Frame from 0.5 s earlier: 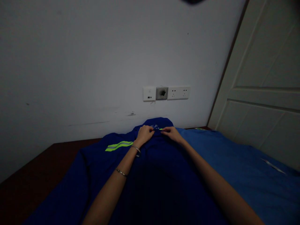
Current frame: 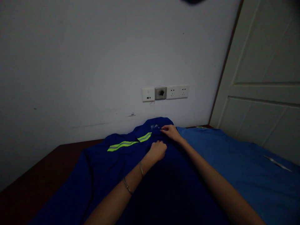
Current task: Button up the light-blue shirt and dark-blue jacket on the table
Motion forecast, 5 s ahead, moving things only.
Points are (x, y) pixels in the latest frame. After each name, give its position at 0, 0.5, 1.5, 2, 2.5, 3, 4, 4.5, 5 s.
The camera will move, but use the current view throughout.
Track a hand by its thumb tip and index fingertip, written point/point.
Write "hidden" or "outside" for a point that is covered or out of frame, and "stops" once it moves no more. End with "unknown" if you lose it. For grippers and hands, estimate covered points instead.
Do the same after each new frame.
left hand: (164, 150)/(164, 150) (164, 154)/(165, 155) (161, 142)/(162, 142) (161, 138)/(161, 139) (159, 138)/(157, 138) (158, 139)/(159, 139) (157, 140)/(159, 141) (160, 141)/(161, 139) (161, 137)/(160, 137)
right hand: (161, 130)/(160, 130) (161, 130)/(160, 130) (161, 130)/(161, 130) (161, 132)/(160, 131) (161, 134)/(160, 133) (162, 135)/(161, 135) stops

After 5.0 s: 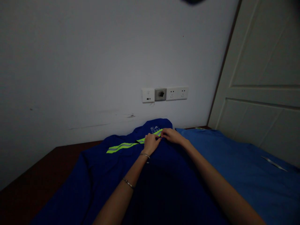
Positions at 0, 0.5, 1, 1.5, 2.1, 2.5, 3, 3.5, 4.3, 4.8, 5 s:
right hand: (162, 136)/(161, 137) (162, 136)/(161, 137) (162, 136)/(161, 137) (164, 130)/(162, 130) (162, 137)/(161, 138) (161, 136)/(161, 138) (161, 135)/(161, 136) (163, 132)/(166, 137) (159, 136)/(161, 139) unknown

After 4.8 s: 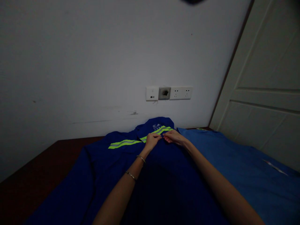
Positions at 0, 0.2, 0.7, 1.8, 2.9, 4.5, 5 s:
dark-blue jacket with reflective stripes: (150, 166) (150, 166) (150, 166) (150, 167) (144, 189) (143, 200) (143, 199)
left hand: (161, 137)/(162, 137) (160, 137)/(162, 138) (159, 136)/(161, 137) (161, 137)/(160, 136) (142, 173)/(143, 166) (132, 154)/(132, 152) (140, 160)/(143, 158)

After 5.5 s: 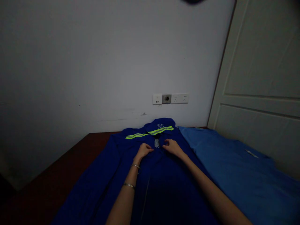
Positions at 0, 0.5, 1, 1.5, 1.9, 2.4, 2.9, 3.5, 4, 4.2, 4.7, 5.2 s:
left hand: (153, 150)/(152, 151) (151, 145)/(154, 144) (153, 142)/(155, 141) (155, 148)/(156, 148) (154, 148)/(155, 148) (155, 144)/(155, 146) (154, 144)/(154, 146) (154, 144)/(153, 146) (153, 144)/(154, 146) (153, 144)/(154, 147) (152, 141)/(149, 144) (153, 144)/(153, 146)
right hand: (164, 146)/(164, 142) (161, 138)/(160, 139) (162, 140)/(160, 141) (163, 143)/(159, 144) (160, 142)/(158, 143) (156, 141)/(155, 143) stops

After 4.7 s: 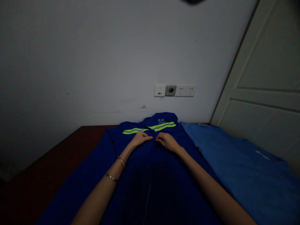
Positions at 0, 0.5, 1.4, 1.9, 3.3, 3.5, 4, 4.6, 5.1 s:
dark-blue jacket with reflective stripes: (151, 162) (152, 163) (152, 163) (151, 169) (153, 171) (154, 170) (153, 169) (154, 172) (154, 175)
left hand: (153, 138)/(149, 141) (154, 141)/(153, 143) (151, 141)/(150, 142) (144, 166)/(138, 171) (159, 190)/(161, 189) (159, 177)/(159, 183) (156, 164)/(155, 165) (151, 156)/(150, 155) (150, 152)/(150, 150)
right hand: (157, 140)/(156, 141) (157, 140)/(156, 141) (158, 139)/(158, 137) (161, 157)/(166, 157) (156, 171)/(157, 176) (159, 171)/(157, 173) (157, 166)/(155, 167) (159, 161)/(166, 171) (169, 160)/(167, 159)

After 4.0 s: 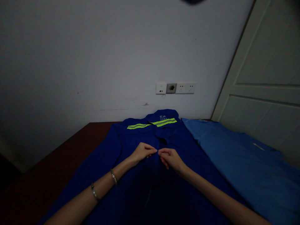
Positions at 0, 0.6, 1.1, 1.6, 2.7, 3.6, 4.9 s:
dark-blue jacket with reflective stripes: (155, 156) (156, 159) (156, 162) (156, 162) (155, 165) stops
left hand: (157, 151)/(156, 153) (153, 145)/(152, 145) (152, 142)/(152, 140) (153, 154)/(156, 155) (158, 156)/(159, 157) (159, 153)/(161, 154) (159, 154)/(161, 155)
right hand: (158, 153)/(156, 154) (160, 150)/(166, 158) (169, 150)/(168, 149) (175, 145)/(169, 143) (167, 147)/(165, 150) (164, 150)/(162, 152) (165, 152)/(163, 154)

